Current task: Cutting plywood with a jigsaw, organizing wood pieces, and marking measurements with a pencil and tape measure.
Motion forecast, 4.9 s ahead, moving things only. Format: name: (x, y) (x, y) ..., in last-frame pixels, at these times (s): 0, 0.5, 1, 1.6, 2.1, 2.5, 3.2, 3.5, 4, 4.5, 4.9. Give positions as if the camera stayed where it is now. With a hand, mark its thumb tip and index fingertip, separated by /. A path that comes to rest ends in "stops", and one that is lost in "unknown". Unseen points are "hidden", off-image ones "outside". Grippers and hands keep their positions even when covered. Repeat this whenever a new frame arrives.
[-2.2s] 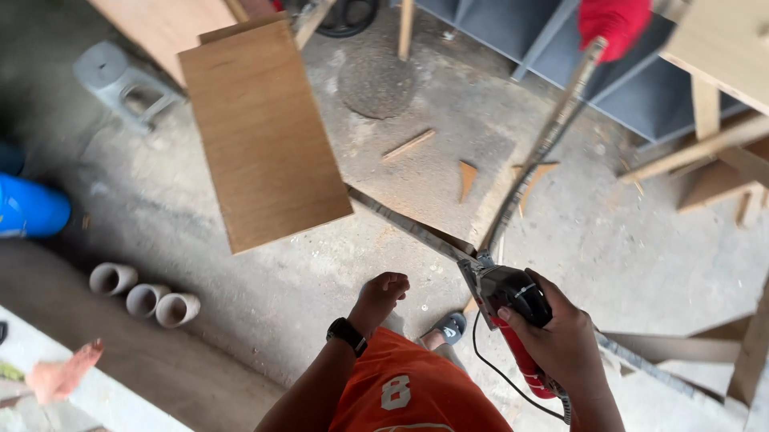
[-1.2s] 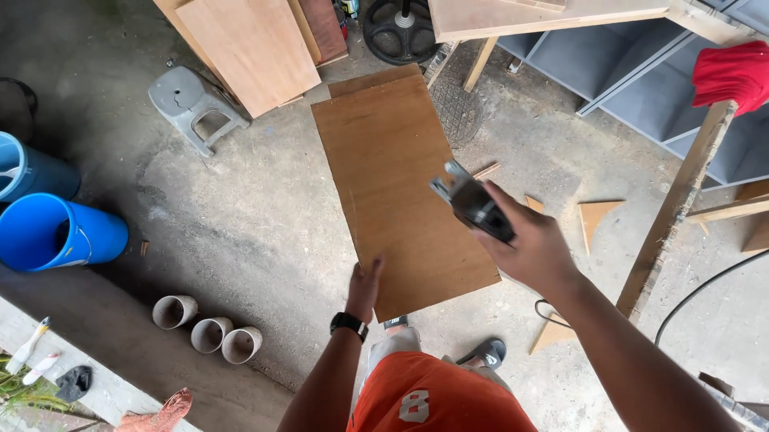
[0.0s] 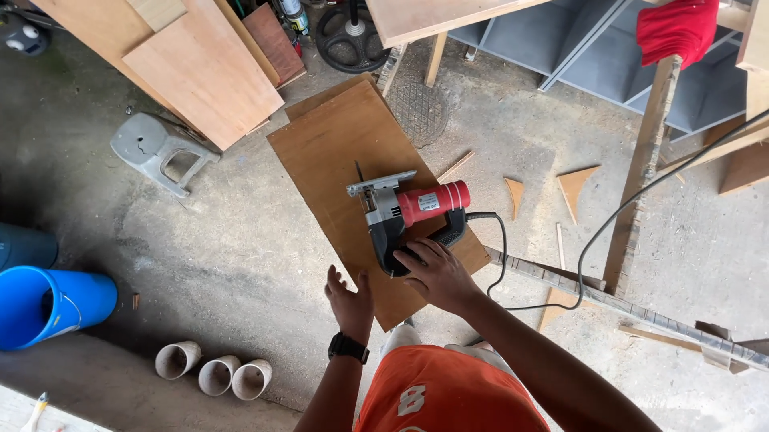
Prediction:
left hand: (366, 274)/(333, 268) (469, 282)/(468, 272) (695, 409)/(688, 397) outside outside outside outside outside outside outside outside
right hand: (405, 280)/(393, 253) (519, 312)/(527, 289) outside/(760, 410) outside outside outside outside outside outside outside outside

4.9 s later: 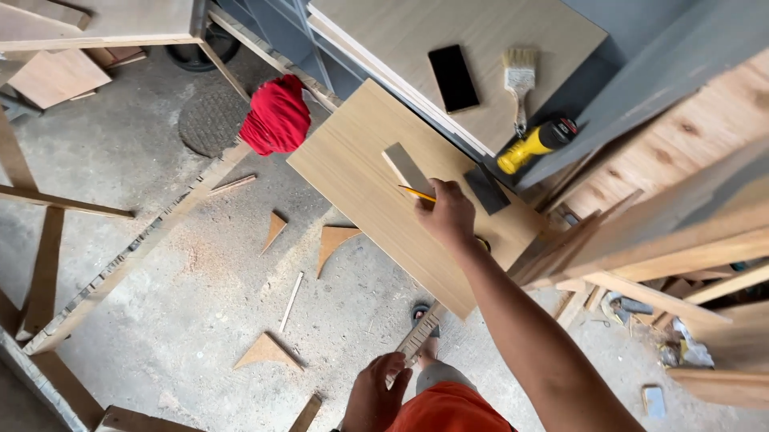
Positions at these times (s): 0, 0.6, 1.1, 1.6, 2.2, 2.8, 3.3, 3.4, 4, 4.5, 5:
yellow pencil: (419, 194) outside outside outside outside outside outside outside outside outside outside
short wood block: (418, 184) outside outside outside outside outside outside outside outside outside outside
left hand: (408, 372)/(405, 359) outside outside outside outside outside outside outside outside outside outside
right hand: (421, 200)/(431, 180) outside outside outside outside outside outside outside outside outside outside

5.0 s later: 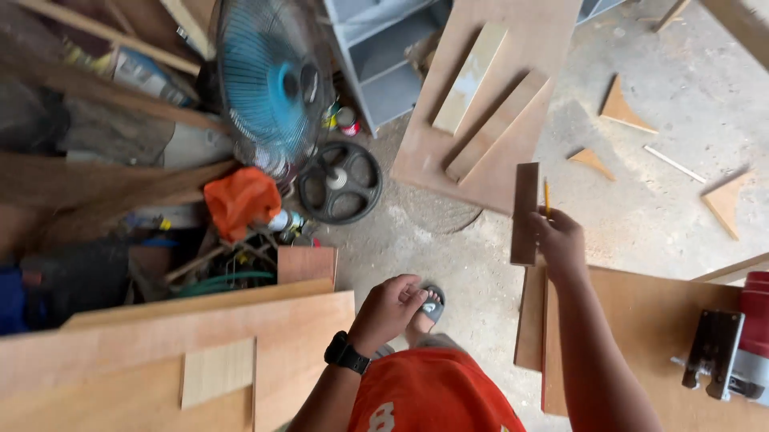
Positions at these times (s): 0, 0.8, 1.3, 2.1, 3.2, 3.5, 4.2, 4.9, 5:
yellow pencil: (547, 199) (501, 108) (536, 70) outside outside (546, 112) (560, 149) (562, 144) (555, 141)
short wood block: (525, 214) (488, 126) (507, 151) stops
pale wood block: (470, 78) (474, 80) (477, 69) outside outside (547, 1) (519, 4) (496, 14) (483, 15)
long pinkish plywood panel: (490, 96) (490, 96) (490, 96) (490, 96) (490, 96) (493, 98) (488, 124) (483, 130) (474, 126)
left hand: (424, 294)/(419, 282) (465, 102)/(452, 78) (453, 75)/(463, 57) outside outside outside outside (452, 1)/(448, 6) (439, 6)/(435, 8)
right hand: (530, 213)/(536, 210) (490, 117)/(496, 121) (524, 61)/(521, 59) outside outside/(612, 3) (532, 108)/(539, 126) (546, 143)/(546, 158) (546, 137)/(547, 154) (540, 134)/(541, 149)

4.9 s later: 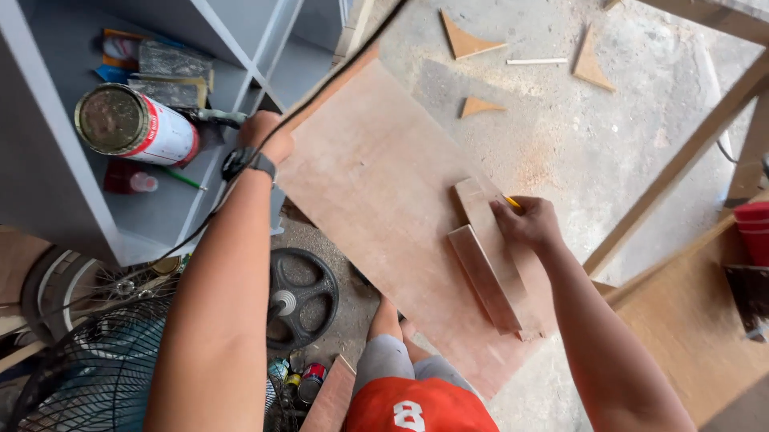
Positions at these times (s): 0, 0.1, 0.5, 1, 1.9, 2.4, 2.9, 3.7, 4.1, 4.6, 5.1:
yellow pencil: (511, 202) (504, 206) (487, 206) (489, 187) (310, 82) (292, 106) (293, 113) (290, 120) (296, 126) stops
pale wood block: (327, 90) (316, 100) (284, 130) (281, 152) (275, 151) (267, 180) (266, 184) (273, 181) (275, 187) stops
long pinkish plywood panel: (421, 228) (409, 232) (404, 240) (427, 236) (409, 232) stops
left hand: (284, 133)/(281, 137) (275, 150)/(269, 150) (259, 187)/(247, 184) (263, 213)/(249, 206) (257, 231)/(257, 226) (243, 266)/(242, 255) (219, 263)/(238, 254) (239, 251)/(246, 249) (244, 251)/(248, 250) (236, 255)/(242, 246) (240, 256)/(246, 250)
right hand: (492, 206)/(501, 215) (487, 211)/(494, 217) (472, 210)/(478, 209) (474, 192)/(482, 193) (315, 100)/(298, 72) (305, 112)/(292, 114) (304, 116)/(287, 120) (302, 119)/(290, 124) (307, 121)/(294, 127) stops

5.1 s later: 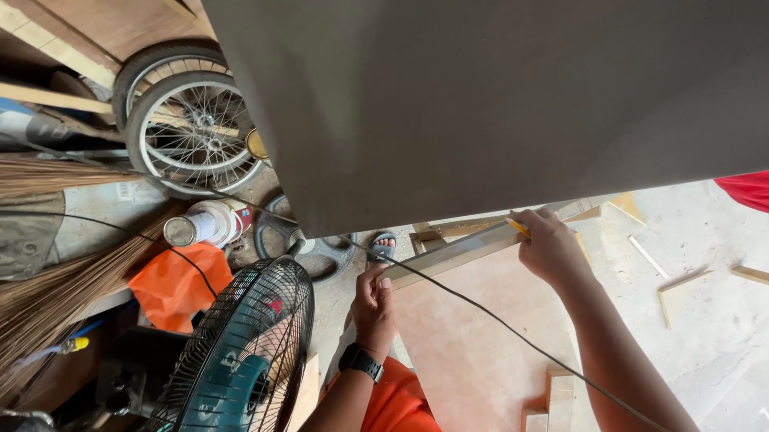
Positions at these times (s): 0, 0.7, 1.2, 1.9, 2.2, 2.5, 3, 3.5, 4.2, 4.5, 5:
yellow pencil: (518, 226) (518, 228) (517, 231) (519, 233) (520, 229) (517, 227) (520, 221) (607, 427) outside outside outside
short wood block: (536, 424) (536, 424) (536, 424) (536, 424) (536, 424) (536, 424) (536, 424) (536, 424) (524, 428) outside outside
long notched wood strip: (560, 403) (560, 403) (560, 403) (560, 403) (560, 403) (560, 403) (560, 403) (560, 403) (544, 406) outside outside
long pinkish plywood panel: (487, 348) (487, 348) (487, 348) (487, 348) (487, 348) (487, 348) (487, 348) (487, 348) (484, 351) (476, 337) (480, 340)
left hand: (384, 282)/(384, 269) (390, 295)/(380, 271) (393, 299)/(381, 271) (390, 296)/(382, 273) (400, 308)/(392, 306) (395, 304)/(395, 303) (408, 278)/(385, 255) (411, 271)/(393, 256) (437, 351)/(418, 328) (428, 345)/(423, 331) (440, 396)/(435, 390)
right hand: (540, 243)/(511, 223) (534, 237)/(518, 221) (526, 245)/(520, 238) (520, 243)/(515, 226) (523, 240)/(517, 224) (520, 240)/(518, 227) (511, 249)/(519, 196) outside/(610, 417) outside outside outside

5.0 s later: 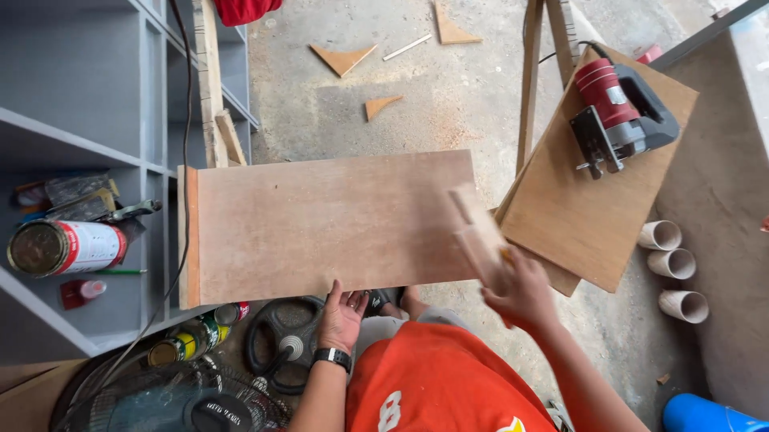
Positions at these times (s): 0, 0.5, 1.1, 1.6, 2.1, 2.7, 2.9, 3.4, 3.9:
red and black jigsaw: (616, 114) (616, 114) (614, 113) (616, 112) (653, 108) outside outside outside (759, 152)
pair of brown plywood boards: (595, 172) (595, 172) (595, 172) (595, 172) (599, 163) (677, 238) (705, 312) (654, 384) (555, 296)
yellow pencil: (507, 254) (465, 213) (669, 94) (663, 90) (718, 71) outside outside outside outside
short wood block: (481, 262) (388, 244) (388, 244) (388, 244) (388, 244) (388, 244) (388, 244) hidden hidden
long notched wood strip: (487, 234) (384, 222) (384, 222) (384, 222) (384, 222) (384, 222) (384, 222) hidden hidden
left hand: (337, 279)/(345, 280) (354, 286)/(362, 291) (457, 291)/(459, 290) (551, 280)/(522, 288) (570, 239)/(533, 250) (697, 310)/(677, 309) (727, 368)/(725, 397) (668, 402)/(684, 425) (571, 298)/(571, 305)
right hand: (481, 293)/(506, 248) (451, 224)/(460, 201) (653, 104)/(665, 111) (638, 108)/(660, 113) (672, 105)/(682, 110) outside outside outside outside

